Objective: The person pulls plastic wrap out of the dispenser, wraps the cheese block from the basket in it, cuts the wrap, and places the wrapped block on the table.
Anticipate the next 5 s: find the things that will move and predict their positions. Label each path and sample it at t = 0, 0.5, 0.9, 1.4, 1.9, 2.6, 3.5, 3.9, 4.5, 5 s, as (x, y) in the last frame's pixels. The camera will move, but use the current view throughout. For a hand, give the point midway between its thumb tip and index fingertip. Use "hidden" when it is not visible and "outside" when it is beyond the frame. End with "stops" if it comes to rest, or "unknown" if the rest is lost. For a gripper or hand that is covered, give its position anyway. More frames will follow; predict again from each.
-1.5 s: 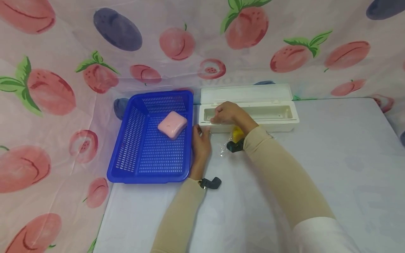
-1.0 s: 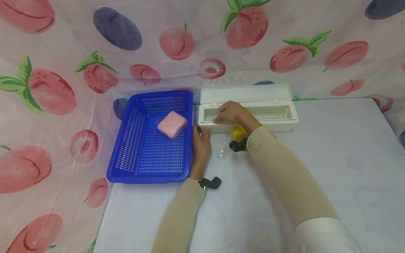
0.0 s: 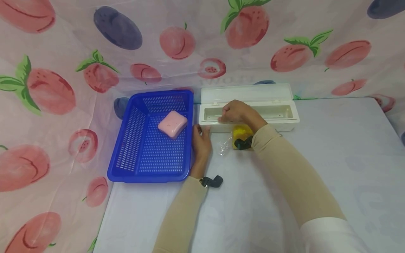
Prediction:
yellow cheese block in plastic wrap: (244, 135) (244, 135) (244, 135) (244, 135) (244, 135) (244, 135) (244, 135) (257, 139) (256, 142) (257, 153)
green slide cutter: (220, 121) (221, 121) (249, 120) (269, 119) (272, 119) (294, 118) stops
left hand: (206, 125) (206, 125) (207, 125) (206, 125) (206, 125) (206, 125) (221, 131) (231, 136) (235, 138) (237, 144)
right hand: (224, 120) (227, 120) (253, 119) (274, 118) (276, 120) (296, 119) (293, 124) (285, 127) (286, 130) (283, 131)

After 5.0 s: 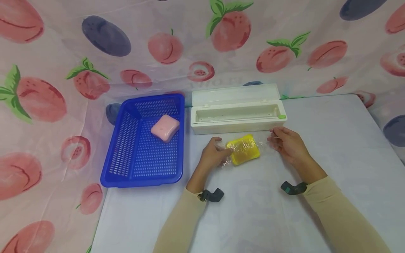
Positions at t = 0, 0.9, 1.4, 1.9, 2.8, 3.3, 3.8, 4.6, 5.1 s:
yellow cheese block in plastic wrap: (243, 150) (245, 154) (244, 159) stops
left hand: (228, 144) (234, 151) (235, 159) (233, 149) (233, 150) (229, 167) (237, 173) (241, 164) (239, 160)
right hand: (272, 129) (258, 148) (254, 154) (254, 155) (255, 156) (260, 167) (255, 172) (250, 165) (249, 160)

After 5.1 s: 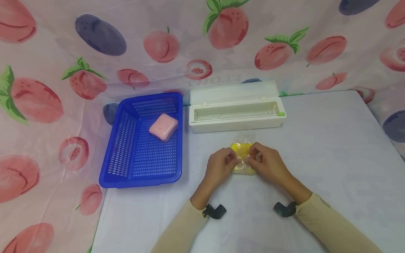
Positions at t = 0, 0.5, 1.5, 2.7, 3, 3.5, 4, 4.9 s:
left hand: (238, 159) (239, 160) (242, 167) (246, 161) (241, 158) (242, 157) (242, 160) (239, 164)
right hand: (249, 158) (248, 161) (252, 163) (261, 159) (262, 158) (261, 159) (257, 159) (251, 176)

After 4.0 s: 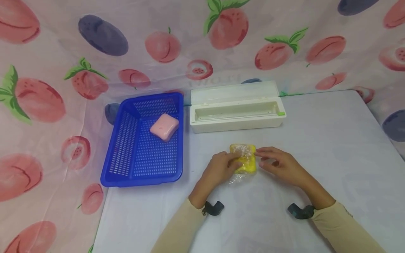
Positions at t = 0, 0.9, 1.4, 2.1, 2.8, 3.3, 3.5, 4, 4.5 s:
yellow cheese block in plastic wrap: (243, 158) (243, 157) (244, 157) (242, 158) (243, 157) (242, 162) (242, 168) stops
left hand: (242, 160) (239, 163) (241, 175) (239, 161) (241, 165) (240, 164) (241, 164) (238, 156) (242, 159)
right hand: (258, 159) (252, 175) (252, 171) (247, 163) (249, 164) (250, 161) stops

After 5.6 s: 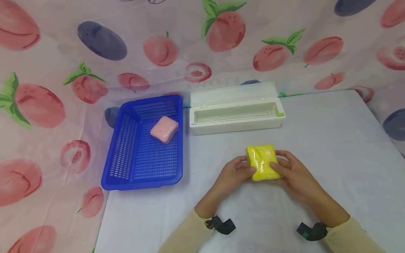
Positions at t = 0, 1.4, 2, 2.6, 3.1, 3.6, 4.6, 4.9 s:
yellow cheese block in plastic wrap: (263, 162) (312, 136) (309, 137) (302, 134) stops
left hand: (254, 163) (302, 140) (295, 144) (244, 122) (222, 114) (221, 116) (215, 107) (214, 110)
right hand: (270, 157) (322, 137) (325, 134) (283, 114) (248, 113) (242, 115) (252, 110) (259, 103)

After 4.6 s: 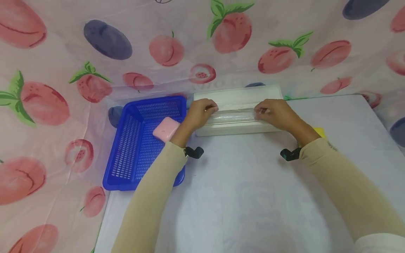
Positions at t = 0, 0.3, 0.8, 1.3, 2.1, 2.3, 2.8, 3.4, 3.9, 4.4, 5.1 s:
clear plastic wrap sheet: (236, 112) (239, 111) (237, 107) (240, 106) (242, 108) (242, 106) (241, 102) (243, 93) (244, 85) (248, 79) (252, 152)
left hand: (219, 109) (218, 112) (212, 108) (210, 102) (211, 108) (211, 104) (209, 95) (206, 79) (204, 66) (202, 57) (207, 168)
right hand: (256, 113) (264, 105) (265, 97) (271, 98) (275, 94) (276, 90) (279, 82) (291, 61) (303, 43) (323, 28) (318, 151)

